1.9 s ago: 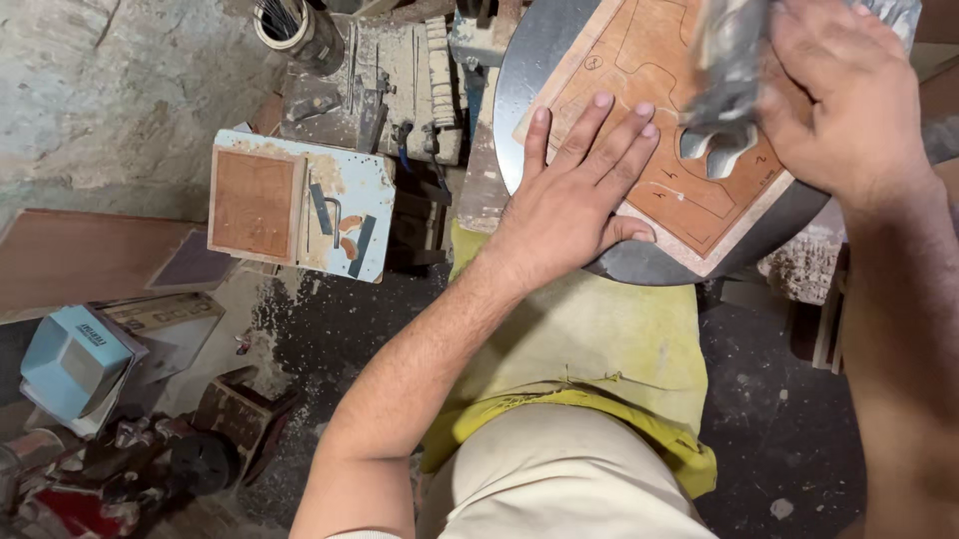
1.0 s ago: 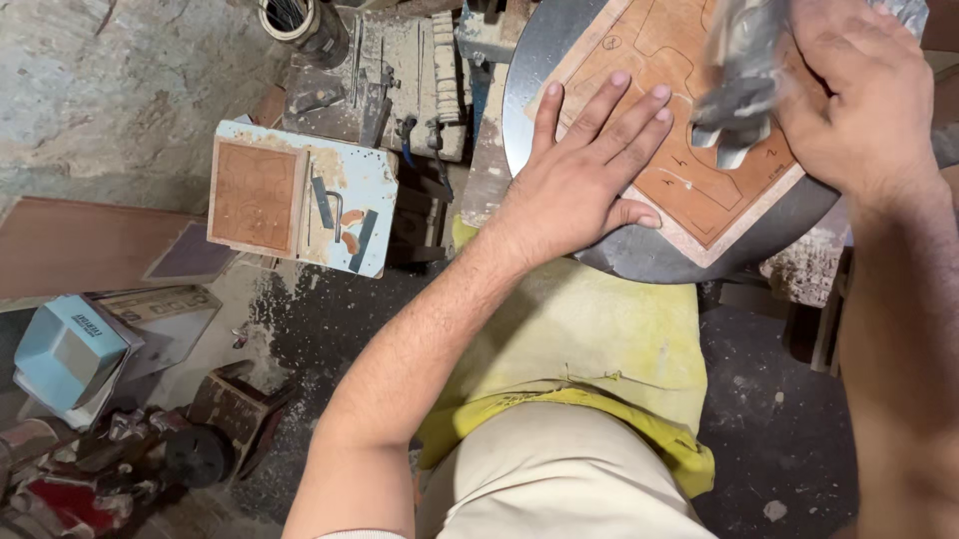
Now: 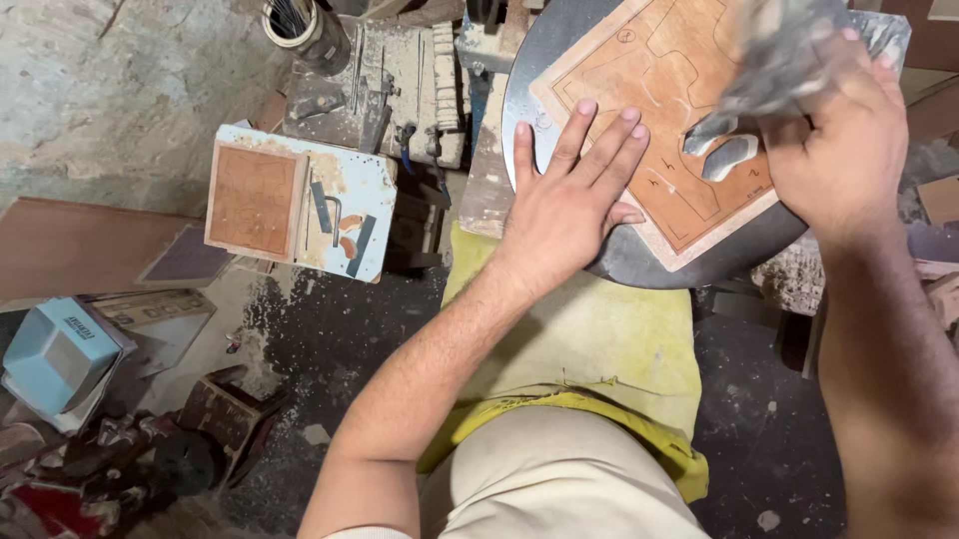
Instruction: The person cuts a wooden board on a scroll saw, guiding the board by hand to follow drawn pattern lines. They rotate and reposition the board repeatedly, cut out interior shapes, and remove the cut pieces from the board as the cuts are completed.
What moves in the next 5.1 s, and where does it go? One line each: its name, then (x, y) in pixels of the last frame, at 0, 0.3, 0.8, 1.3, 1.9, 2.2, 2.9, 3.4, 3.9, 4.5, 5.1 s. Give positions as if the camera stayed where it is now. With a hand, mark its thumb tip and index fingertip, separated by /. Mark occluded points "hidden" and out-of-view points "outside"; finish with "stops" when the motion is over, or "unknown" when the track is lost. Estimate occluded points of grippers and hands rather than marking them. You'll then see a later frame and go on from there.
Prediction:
patterned wooden board: (686, 102) (688, 101) (690, 99) (699, 92) (712, 88) (719, 87) (721, 84) (735, 85) (742, 83) (755, 86) (758, 85)
left hand: (637, 217)/(645, 127) (626, 206)/(647, 119) (625, 196)/(652, 108) (620, 185)/(658, 99) (613, 160)/(667, 84) (619, 153)/(671, 80) (628, 158)/(630, 91) (643, 145)/(631, 77) (643, 135)/(638, 67) (647, 121)/(652, 51) (651, 109)/(663, 42)
right hand: (782, 116)/(794, 78) (786, 114)/(798, 65) (784, 111)/(784, 82) (767, 130)/(775, 102) (757, 126)/(771, 80) (762, 124)/(777, 84) (756, 136)/(768, 100) (762, 137)/(774, 97) (760, 154)/(786, 96) (761, 158)/(780, 109) (760, 158)/(789, 107)

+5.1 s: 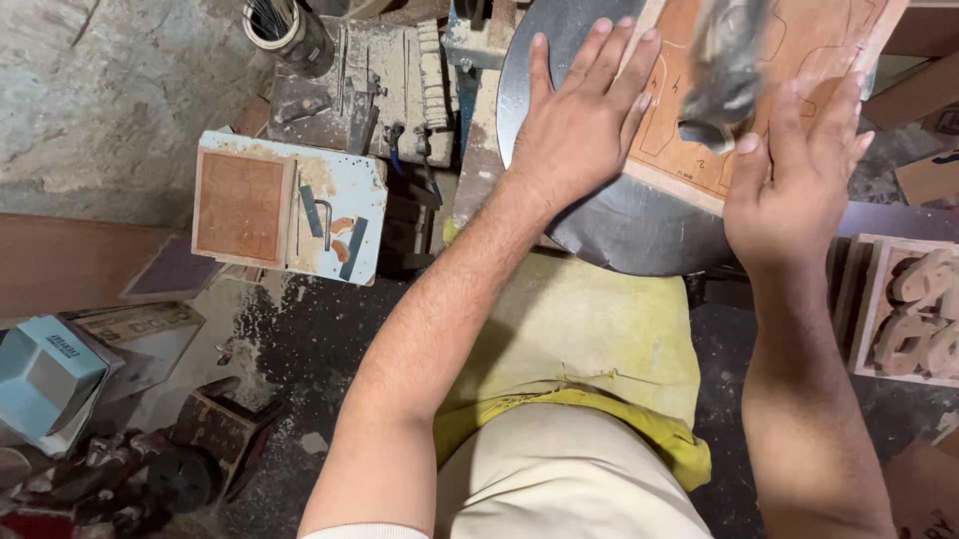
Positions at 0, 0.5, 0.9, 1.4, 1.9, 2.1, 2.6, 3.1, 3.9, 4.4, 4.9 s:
patterned wooden board: (746, 72) (749, 79) (749, 79) (727, 66) (703, 57) (695, 51) (680, 46) (692, 44) (706, 37) (689, 34) (616, 49)
left hand: (642, 99)/(651, 33) (644, 96)/(658, 29) (646, 89)/(661, 23) (640, 97)/(655, 30) (631, 103)/(632, 35) (630, 112)/(622, 39) (628, 113)/(610, 40) (630, 98)/(623, 29) (633, 93)/(623, 19) (628, 93)/(619, 24) (603, 163)/(582, 97)
right hand: (750, 144)/(777, 93) (752, 156)/(781, 100) (754, 148)/(776, 95) (763, 131)/(767, 101) (771, 108)/(767, 66) (768, 91)/(764, 69) (767, 81)/(758, 60) (779, 88)/(767, 57) (701, 156)/(750, 121) (637, 170)/(735, 123) (657, 164)/(701, 95)

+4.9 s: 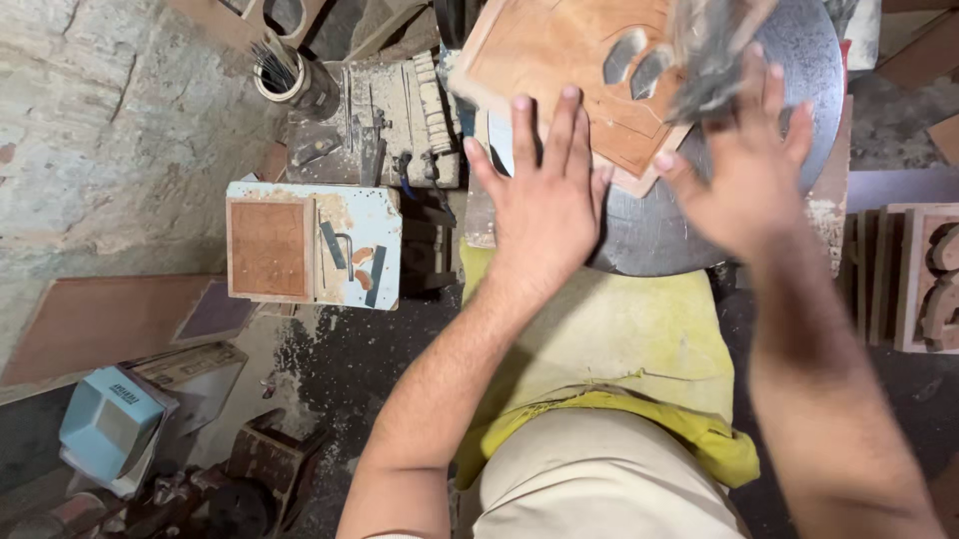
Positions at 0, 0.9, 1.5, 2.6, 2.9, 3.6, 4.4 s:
patterned wooden board: (602, 57) (568, 87) (565, 80) (565, 105) (577, 172) (601, 197) (603, 185)
left hand: (604, 168)/(575, 108) (629, 208)/(618, 114) (636, 194)/(613, 106) (504, 66)/(486, 12) (498, 197)/(461, 159) (525, 244)/(490, 196) (528, 232)/(494, 187)
right hand: (659, 162)/(695, 89) (684, 158)/(687, 89) (683, 133)/(679, 78) (689, 131)/(684, 84) (700, 111)/(725, 26) (696, 91)/(719, 12) (695, 89)/(709, 7)

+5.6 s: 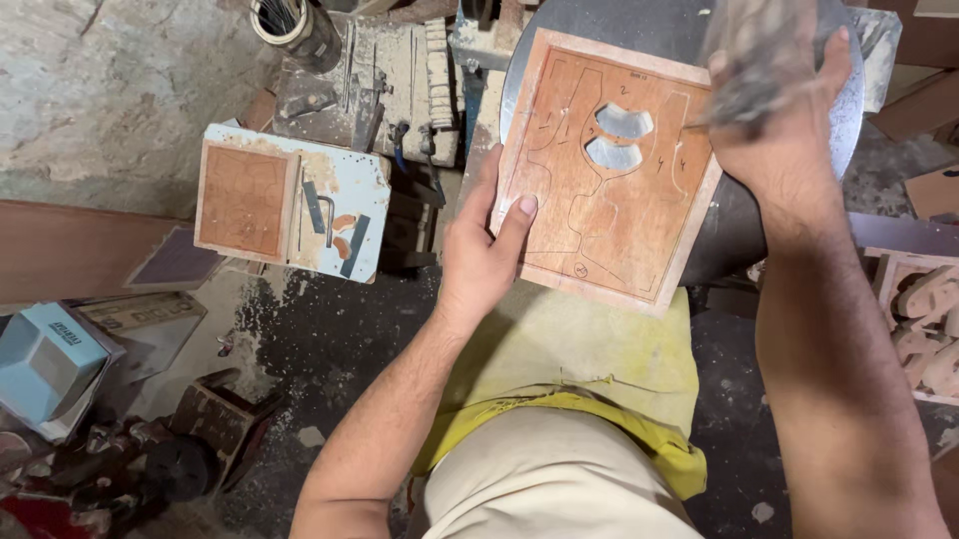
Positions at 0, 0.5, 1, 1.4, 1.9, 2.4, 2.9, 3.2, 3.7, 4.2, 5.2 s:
patterned wooden board: (610, 169) (609, 162) (608, 173) (607, 163) (606, 158) (602, 155) (602, 155) (600, 147) (602, 150) (605, 143) (615, 137)
left hand: (529, 202)/(496, 146) (530, 193)/(491, 132) (654, 276)/(637, 186) (649, 249)/(640, 173) (645, 243)/(638, 170) (631, 239)/(633, 169) (627, 241)/(632, 172) (630, 230)/(634, 161) (622, 226)/(633, 160) (518, 173)/(510, 169) (619, 270)/(598, 221)
right hand: (714, 80)/(727, 52) (696, 93)/(720, 35) (705, 92)/(719, 33) (693, 99)/(718, 50) (706, 86)/(710, 47) (704, 80)/outside (709, 81)/(736, 1) (713, 80)/outside (604, 286)/(639, 218) (595, 282)/(620, 211) (618, 273)/(645, 240)

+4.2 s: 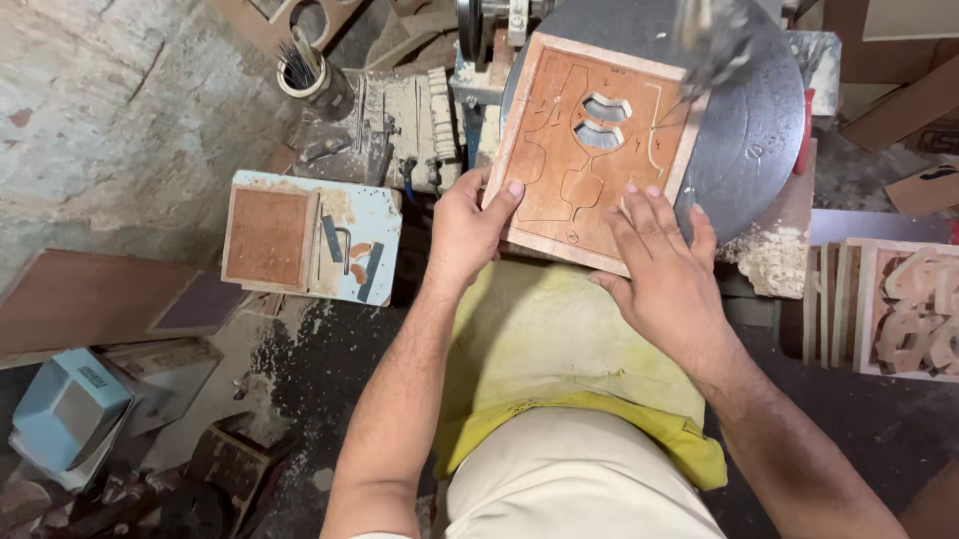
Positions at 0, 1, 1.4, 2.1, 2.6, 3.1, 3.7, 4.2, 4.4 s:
patterned wooden board: (593, 154) (602, 149) (601, 154) (662, 169) (640, 159) (633, 99) (668, 57) stops
curved wooden cutout piece: hidden (618, 220) (478, 237) (281, 261) (308, 246) stops
left hand: (519, 185)/(511, 186) (618, 270)/(594, 226) (574, 223)/(534, 185) (312, 237)/(260, 266) (370, 237)/(333, 237) (627, 226)/(616, 168) (622, 163)/(630, 100) (648, 179)/(620, 89) (648, 177)/(621, 90)
right hand: (597, 280)/(613, 212) (617, 270)/(638, 237) (624, 274)/(643, 237) (703, 271)/(712, 253) (669, 283)/(708, 231) (632, 229)/(693, 173) (651, 196)/(711, 104) (655, 185)/(708, 103) (656, 184)/(714, 100)

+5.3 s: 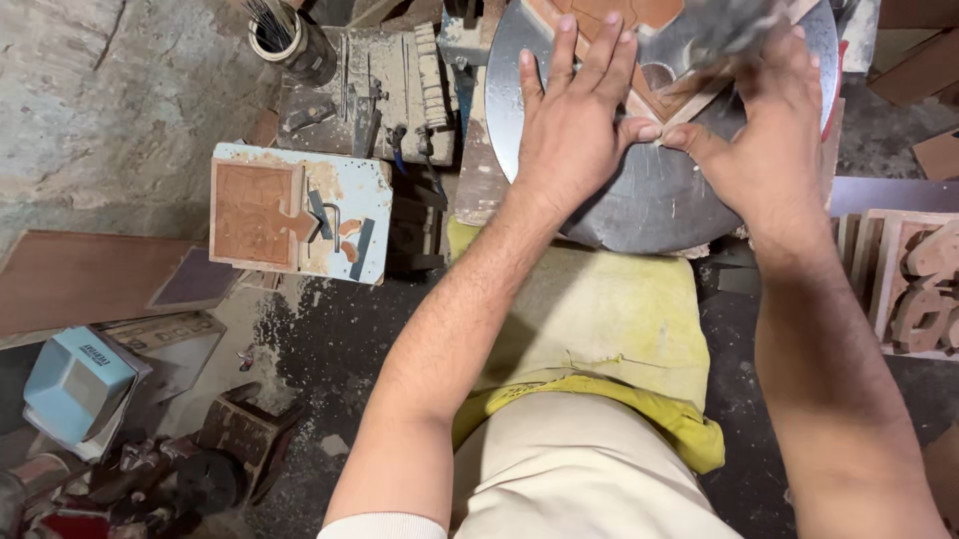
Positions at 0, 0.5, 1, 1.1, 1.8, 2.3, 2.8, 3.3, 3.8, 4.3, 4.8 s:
patterned wooden board: (671, 15) (736, 18) (781, 27) (784, 27) (787, 31) (779, 26) (784, 22) (795, 45) (795, 131) (740, 201) (742, 198)
left hand: (656, 136)/(626, 34) (642, 135)/(662, 18) (632, 132)/(696, 26) (632, 132)/(698, 29) (641, 120)/(705, 15) (648, 97)/(641, 24) (635, 94)/(635, 38) (631, 92)/(638, 37) (645, 82)/(652, 24) (661, 65)/(674, 7) (664, 60)/(676, 0)
right hand: (668, 141)/(729, 52) (650, 143)/(738, 63) (641, 152)/(744, 104) (643, 153)/(745, 105) (644, 145)/(743, 98) (644, 141)/(735, 112) (874, 97)/(875, 105) (876, 132)/(838, 150) (783, 251)/(755, 269) (642, 302)/(617, 302) (645, 297)/(615, 300)

